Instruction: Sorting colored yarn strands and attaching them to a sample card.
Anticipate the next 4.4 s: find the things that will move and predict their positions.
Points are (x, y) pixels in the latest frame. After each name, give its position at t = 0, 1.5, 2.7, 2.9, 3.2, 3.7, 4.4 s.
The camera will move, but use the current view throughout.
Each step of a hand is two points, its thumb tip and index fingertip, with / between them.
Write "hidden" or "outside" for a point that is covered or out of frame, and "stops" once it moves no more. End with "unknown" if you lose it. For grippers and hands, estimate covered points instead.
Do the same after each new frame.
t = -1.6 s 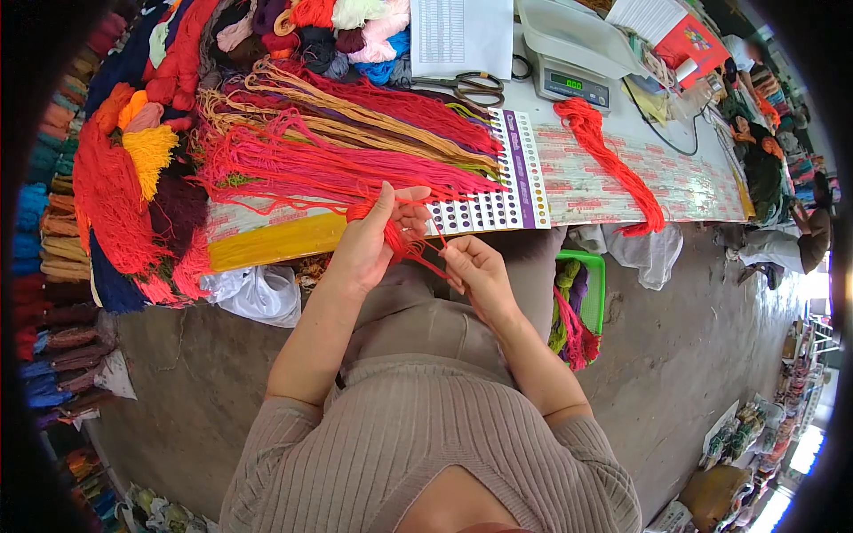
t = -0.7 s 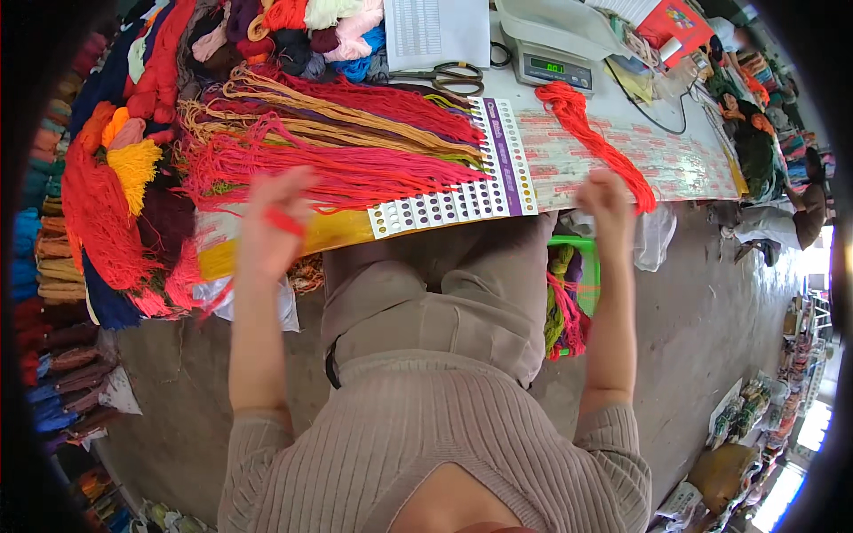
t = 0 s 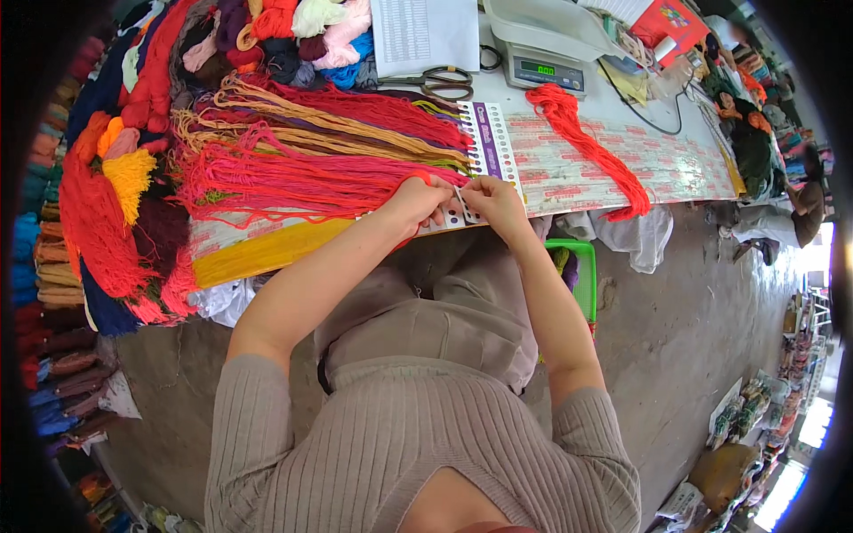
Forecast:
small bundle of red yarn strands: (418, 180) (370, 234) (372, 252) (362, 249) (363, 247) (360, 249) (236, 274)
thin length of red yarn: hidden hidden hidden (401, 248) (396, 251) (393, 254) (493, 242)
left hand: (451, 191)/(455, 193) (393, 211)/(427, 220) (361, 192)/(414, 204) (351, 192)/(402, 201) (354, 195)/(401, 203) (351, 192)/(399, 202) (145, 251)/(155, 247)
right hand: (464, 192)/(466, 196) (417, 241)/(414, 239) (423, 235)/(418, 240) (425, 237)/(420, 244) (414, 247)/(411, 254) (409, 251)/(407, 258) (682, 236)/(674, 233)

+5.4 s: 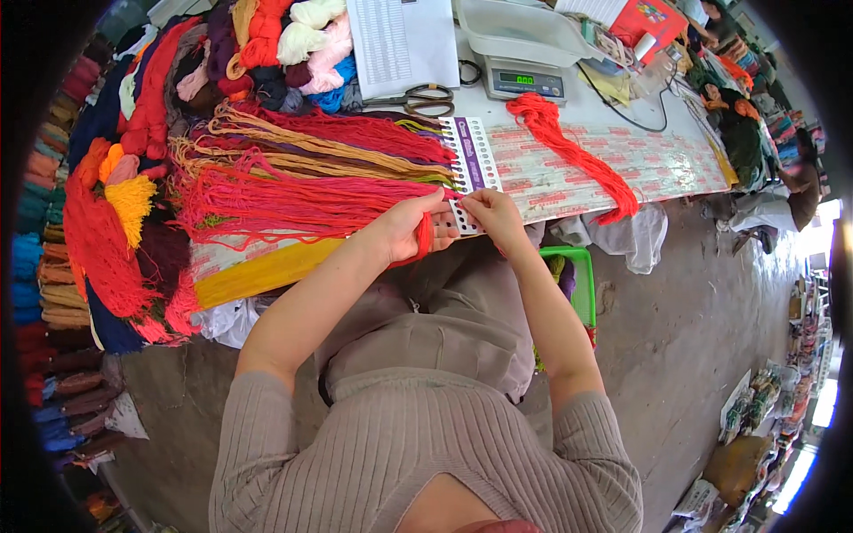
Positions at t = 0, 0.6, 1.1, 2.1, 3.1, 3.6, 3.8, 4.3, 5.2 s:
small bundle of red yarn strands: (424, 236) (363, 249) (352, 244) (397, 272) (394, 272) (310, 275) (232, 297) (306, 240) (432, 192)
thin length of red yarn: hidden hidden hidden hidden (420, 258) (472, 254) (505, 260) (629, 280) (476, 215)
left hand: (439, 190)/(454, 209) (402, 174)/(412, 177) (361, 178)/(368, 183) (393, 220)/(440, 233) (381, 215)/(431, 231) (238, 230)/(250, 262) (148, 266)/(160, 264) (289, 191)/(332, 189) (461, 204)/(463, 213)
right hand: (464, 203)/(465, 208) (461, 209)/(467, 209) (465, 204)/(463, 211) (423, 259)/(416, 261) (439, 256)/(431, 265) (603, 239)/(591, 232) (690, 254)/(685, 252) (572, 222)/(578, 206) (469, 206)/(470, 205)

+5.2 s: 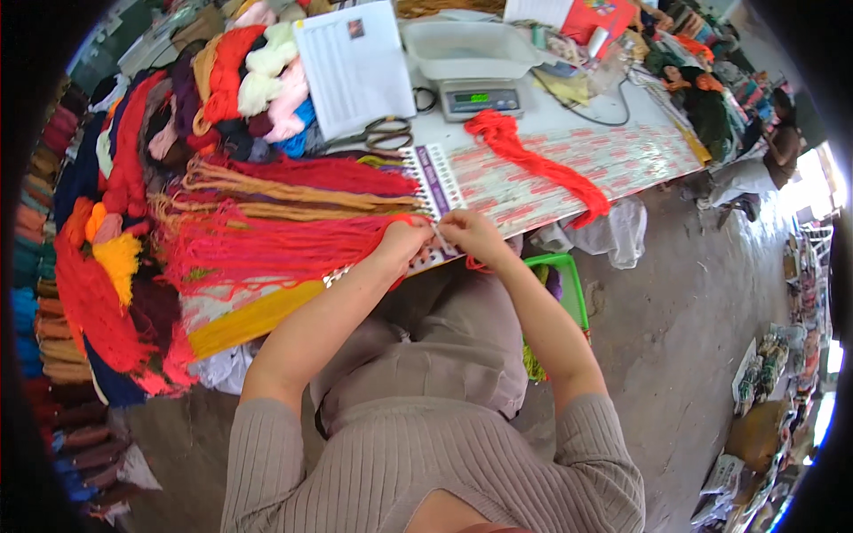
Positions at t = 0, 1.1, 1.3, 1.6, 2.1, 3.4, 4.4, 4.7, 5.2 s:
small bundle of red yarn strands: (400, 224) (235, 329) (274, 280) (379, 299) (396, 298) (340, 385) (390, 339) (482, 314) (607, 306)
knotted red-orange yarn skein: (538, 163) (538, 163) (538, 163) (538, 163) (538, 163) (549, 165) (546, 167) (629, 198) (639, 315)
left hand: (430, 231)/(433, 240) (183, 237)/(184, 232) (301, 253)/(300, 227) (336, 272)/(366, 286) (364, 353)/(407, 351) (317, 388)/(313, 374) (396, 348)/(403, 342) (494, 308)/(507, 305) (655, 265)/(666, 272)
right hand: (438, 232)/(439, 231) (437, 227)/(437, 230) (426, 247)/(416, 246) (430, 314)/(419, 334) (476, 310)/(464, 306) (481, 147)/(485, 142) (517, 143)/(517, 131) (656, 204)/(654, 189) (651, 297)/(659, 286)

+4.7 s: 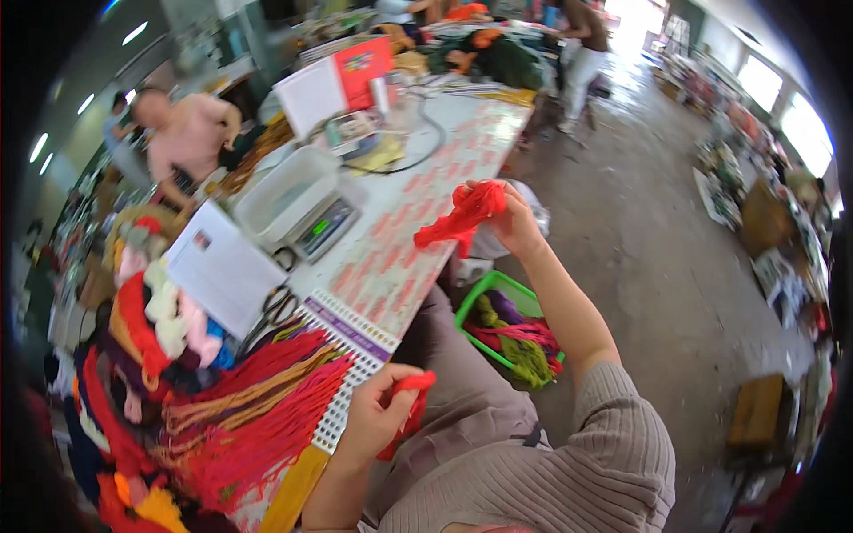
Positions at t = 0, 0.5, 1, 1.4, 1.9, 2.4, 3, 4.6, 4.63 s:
small bundle of red yarn strands: (411, 397) (502, 316) hidden hidden hidden hidden hidden hidden hidden
knotted red-orange yarn skein: (469, 213) (542, 299) (558, 288) (608, 277) (547, 319) (505, 336) stops
left hand: (415, 387)/(424, 378) (513, 254)/(528, 248) (527, 338)/(552, 305) (379, 349)/(387, 330) (280, 404)/(281, 387) (202, 461)/(171, 467) (273, 468)/(247, 463) (325, 491)/(318, 471) (326, 492)/(319, 473)
right hand: (496, 194)/(486, 185) (538, 274)/(532, 264) (567, 255)/(550, 240) (633, 238)/(621, 231) (530, 264)/(534, 248) (484, 188)/(505, 144) (417, 247)/(415, 224) (414, 256)/(414, 232) (415, 259)/(414, 236)

